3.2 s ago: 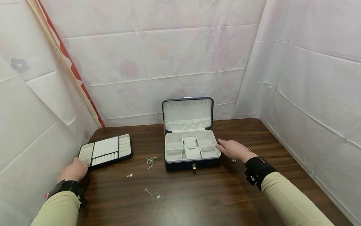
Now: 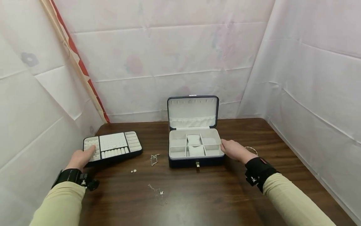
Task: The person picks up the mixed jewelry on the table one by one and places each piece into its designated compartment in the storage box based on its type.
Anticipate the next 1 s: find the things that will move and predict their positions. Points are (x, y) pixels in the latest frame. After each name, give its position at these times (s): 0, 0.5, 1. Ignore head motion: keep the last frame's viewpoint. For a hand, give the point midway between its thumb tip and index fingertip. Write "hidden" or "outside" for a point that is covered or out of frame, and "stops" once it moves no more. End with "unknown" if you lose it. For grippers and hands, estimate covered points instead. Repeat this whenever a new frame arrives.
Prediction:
navy jewelry tray with white compartments: (113, 147) (114, 141) (122, 126)
left hand: (80, 151) (76, 144) (87, 129)

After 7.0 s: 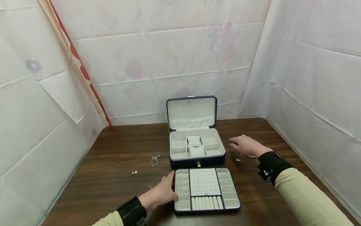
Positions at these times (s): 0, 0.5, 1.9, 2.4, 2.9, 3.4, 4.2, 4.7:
right hand: (226, 144) (233, 149) (238, 155) (238, 156) (237, 154) (237, 154) (238, 155) (234, 151)

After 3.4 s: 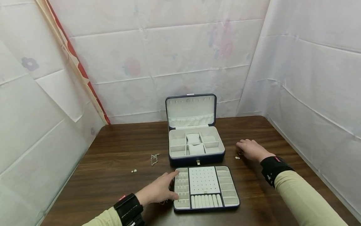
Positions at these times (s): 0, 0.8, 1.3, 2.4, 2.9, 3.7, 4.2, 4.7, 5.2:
small metal ring: hidden hidden hidden hidden hidden (210, 157) (210, 159) (209, 163) (210, 171)
right hand: (237, 152) (237, 153) (234, 149) (220, 147) (216, 150) (207, 159) (207, 161) (205, 165) (207, 172)

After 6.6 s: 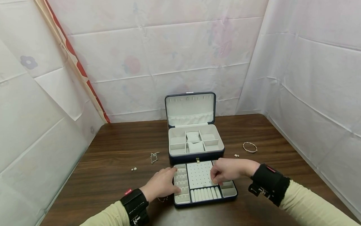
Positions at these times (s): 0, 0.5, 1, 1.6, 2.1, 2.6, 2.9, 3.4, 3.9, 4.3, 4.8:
right hand: (211, 184) (212, 188) stops

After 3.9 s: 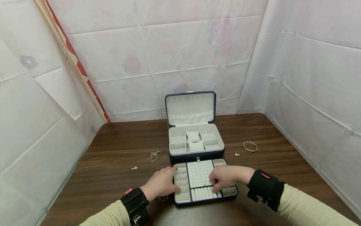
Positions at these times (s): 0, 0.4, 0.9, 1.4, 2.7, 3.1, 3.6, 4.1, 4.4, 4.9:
right hand: (211, 190) (211, 190) (211, 189) (211, 189) (211, 189) (211, 189) (214, 181) (218, 169) (221, 163) (225, 155)

